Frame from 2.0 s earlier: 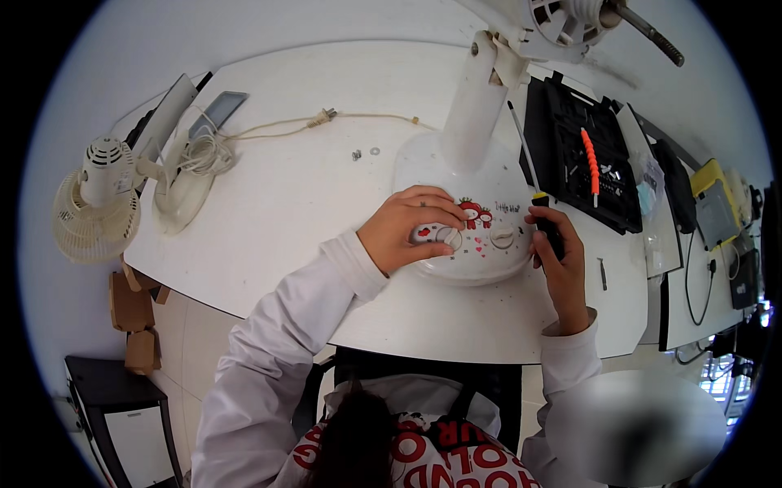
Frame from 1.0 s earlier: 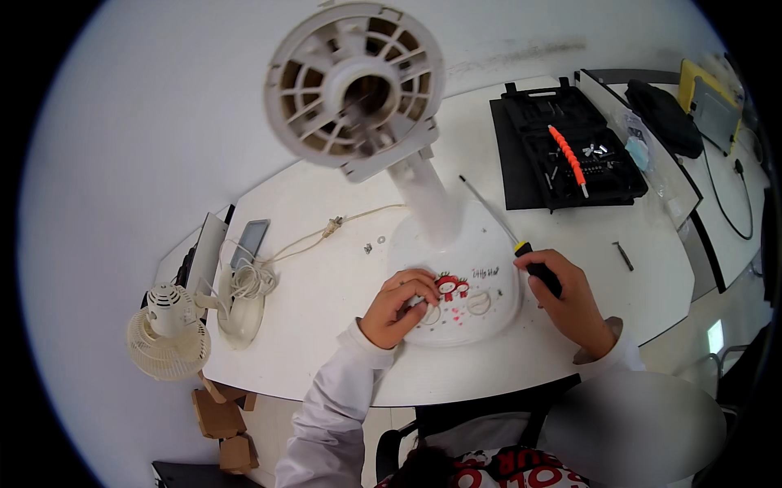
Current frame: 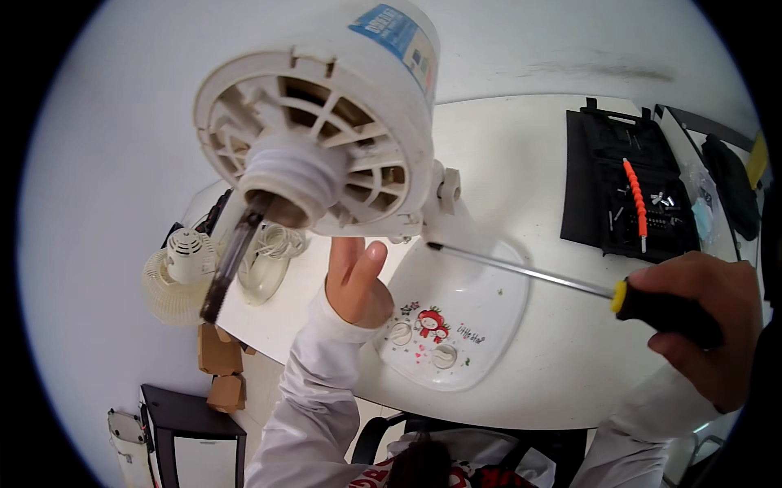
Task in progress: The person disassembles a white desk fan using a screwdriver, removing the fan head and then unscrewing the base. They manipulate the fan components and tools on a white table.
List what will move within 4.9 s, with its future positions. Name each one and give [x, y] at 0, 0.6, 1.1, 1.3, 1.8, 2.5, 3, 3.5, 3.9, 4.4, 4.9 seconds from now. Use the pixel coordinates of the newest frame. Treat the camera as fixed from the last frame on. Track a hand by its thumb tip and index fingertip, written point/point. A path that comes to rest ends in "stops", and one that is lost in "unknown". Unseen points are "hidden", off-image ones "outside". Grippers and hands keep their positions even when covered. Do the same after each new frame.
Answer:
black and yellow screwdriver: [616, 295] [614, 282] [606, 285] [606, 281] [603, 278] [600, 274] [598, 273] [599, 276] [599, 274] [604, 273] [637, 230]
white desk fan with cartoon base: [428, 220] [418, 225] [411, 225] [413, 222] [410, 219] [409, 217] [408, 218] [409, 217] [408, 218] [417, 220] [418, 214]
left hand: [384, 248]/[372, 184] [379, 226]/[425, 141] [362, 239]/[417, 152] [373, 228]/[423, 151] [370, 233]/[420, 165] [383, 243]/[423, 165] [406, 249]/[422, 155] [410, 244]/[424, 151] [406, 243]/[420, 149] [401, 269]/[420, 147] [367, 263]/[388, 119]
right hand: [655, 349]/[647, 282] [644, 328]/[634, 261] [632, 330]/[629, 269] [633, 324]/[630, 267] [633, 322]/[621, 258] [630, 316]/[611, 253] [631, 314]/[607, 251] [630, 317]/[605, 257] [629, 316]/[605, 255] [635, 318]/[610, 259] [665, 284]/[647, 225]

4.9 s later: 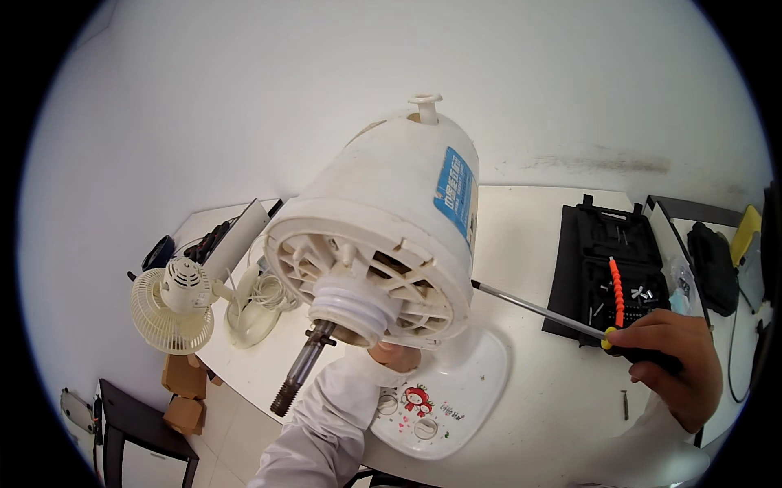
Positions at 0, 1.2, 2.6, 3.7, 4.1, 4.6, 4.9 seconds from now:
black and yellow screwdriver: [606, 338] [608, 341] [620, 337] [592, 361] [585, 364] stops
white desk fan with cartoon base: [422, 311] [438, 326] [437, 331] [429, 320] stops
left hand: [376, 352]/[407, 219] [465, 327]/[444, 265] [437, 338]/[421, 211] [387, 325]/[414, 252] [337, 346]/[430, 250] [329, 336]/[400, 254] [361, 339]/[414, 267]
right hand: [626, 377]/[615, 337] [633, 386]/[635, 339] [650, 358]/[628, 327] [620, 400]/[613, 352] [618, 395]/[605, 354] [614, 393]/[598, 353] [610, 395]/[601, 353]

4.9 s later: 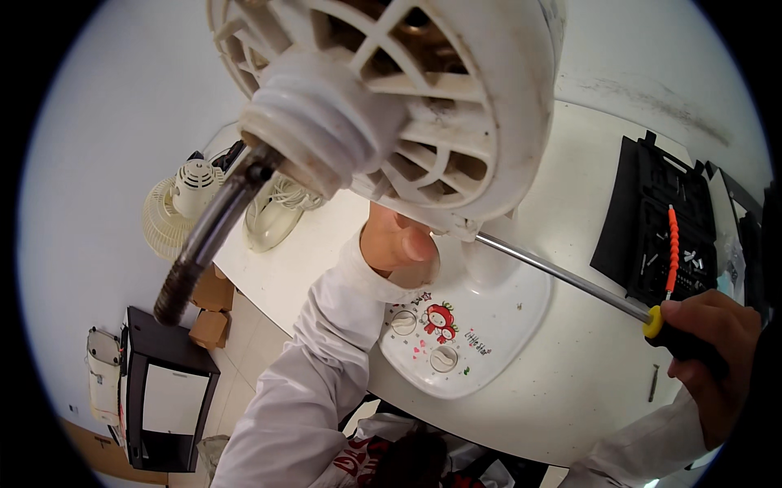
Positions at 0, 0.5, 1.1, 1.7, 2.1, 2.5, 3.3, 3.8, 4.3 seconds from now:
black and yellow screwdriver: [651, 321] [643, 347] [631, 384] [626, 382] [636, 377] [646, 334] [659, 297] [652, 306] [666, 301]
white desk fan with cartoon base: [477, 213] [474, 217] [477, 212] [476, 212] [475, 211] [465, 203] [471, 200] [462, 202] [472, 198]
left hand: [377, 230]/[456, 149] [436, 263]/[478, 179] [458, 258]/[483, 154] [464, 252]/[482, 142] [461, 259]/[484, 153] [459, 237]/[462, 115] [427, 238]/[440, 122] [415, 204]/[376, 85] [374, 280]/[328, 253]
right hand: [673, 374]/[675, 312] [653, 399]/[652, 347] [635, 425]/[630, 372] [625, 423]/[612, 379] [634, 402]/[661, 332] [661, 358]/[668, 306] [667, 330]/[680, 284] [653, 335]/[670, 286] [669, 331]/[685, 285]

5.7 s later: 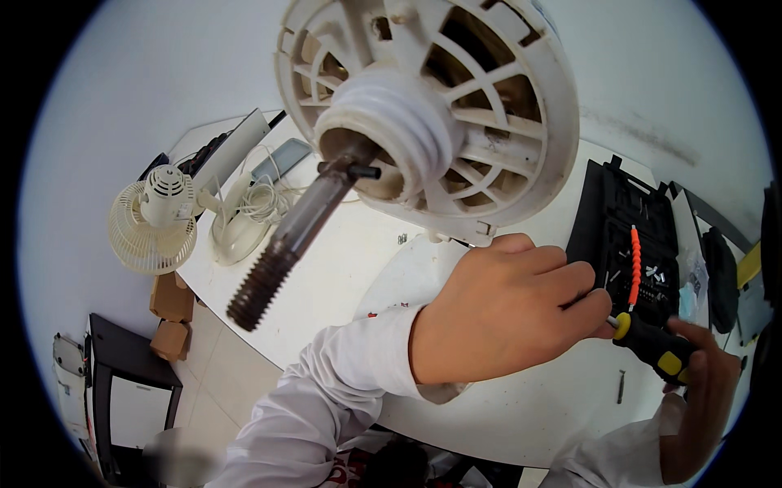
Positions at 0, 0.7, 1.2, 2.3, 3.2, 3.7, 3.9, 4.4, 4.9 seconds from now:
black and yellow screwdriver: [620, 325] [636, 328] [640, 330] [632, 355] [631, 356] [629, 359] [629, 353] [631, 349] [629, 343]
left hand: [591, 340]/[591, 306] [574, 317]/[611, 289] [578, 315]/[603, 298] [590, 351]/[597, 336] [588, 344]/[592, 333] [581, 346]/[595, 328] [581, 342]/[595, 323] [584, 342]/[591, 326] [588, 334]/[586, 324]
right hand: [671, 372]/[684, 338] [666, 402]/[718, 349] [701, 387]/[713, 336] [650, 424]/[693, 399] [649, 429]/[679, 370] [656, 440]/[677, 367] [662, 425]/[688, 367] [650, 411]/[670, 377] [684, 403]/[682, 361]

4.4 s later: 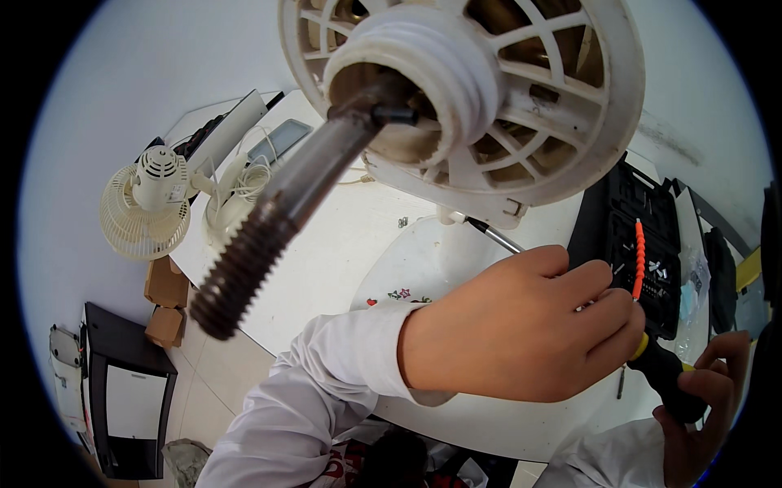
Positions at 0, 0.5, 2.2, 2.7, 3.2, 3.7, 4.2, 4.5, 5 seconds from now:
black and yellow screwdriver: [638, 343] [636, 336] [665, 325] [657, 330] [667, 339] [669, 322] [653, 325] [658, 327] [626, 371]
left hand: [592, 334]/[601, 318] [596, 326]/[595, 316] [613, 302]/[602, 303] [609, 310]/[593, 314] [601, 306]/[590, 309] [608, 304]/[604, 304] [609, 312]/[594, 316] [601, 328]/[590, 325] [471, 250]/[490, 216]
right hand: [653, 406]/[677, 372] [689, 398]/[685, 356] unknown

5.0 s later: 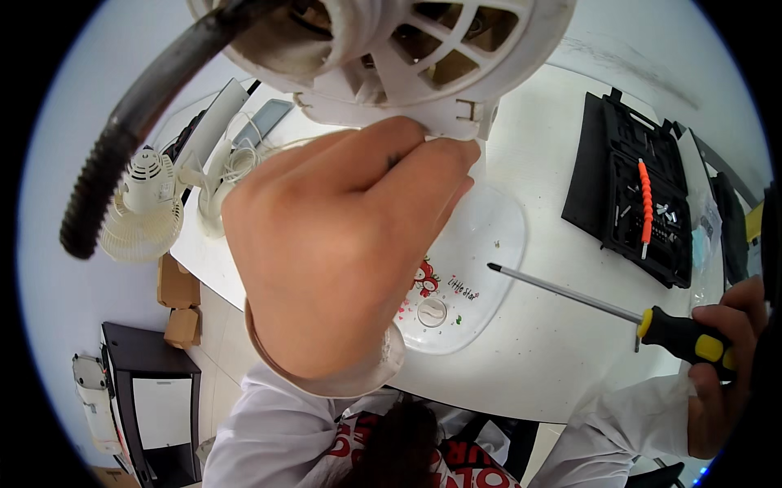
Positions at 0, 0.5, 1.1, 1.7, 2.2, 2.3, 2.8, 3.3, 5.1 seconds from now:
black and yellow screwdriver: [643, 322] [639, 340] [646, 327] [634, 308] [627, 325] [629, 332] [655, 346] [667, 327] [653, 171]
white desk fan with cartoon base: [470, 134] [470, 134] [470, 134] [470, 134] [463, 163] [464, 154] [481, 152] [481, 146] [520, 98]
left hand: [450, 192]/[462, 148] [417, 165]/[427, 138] [357, 229]/[354, 203] [381, 193]/[382, 179] [447, 183]/[452, 112] [455, 172]/[462, 114] [474, 114]/[479, 119] [495, 102]/[493, 141] [427, 24]/[444, 30]
right hand: [677, 371]/[701, 309] [688, 380]/[709, 339] [699, 353]/[707, 328] [675, 341]/[693, 306] [665, 361]/[696, 313] [668, 373]/[700, 315] [689, 364]/[723, 300] [699, 331]/[728, 282] [694, 255]/[744, 214]

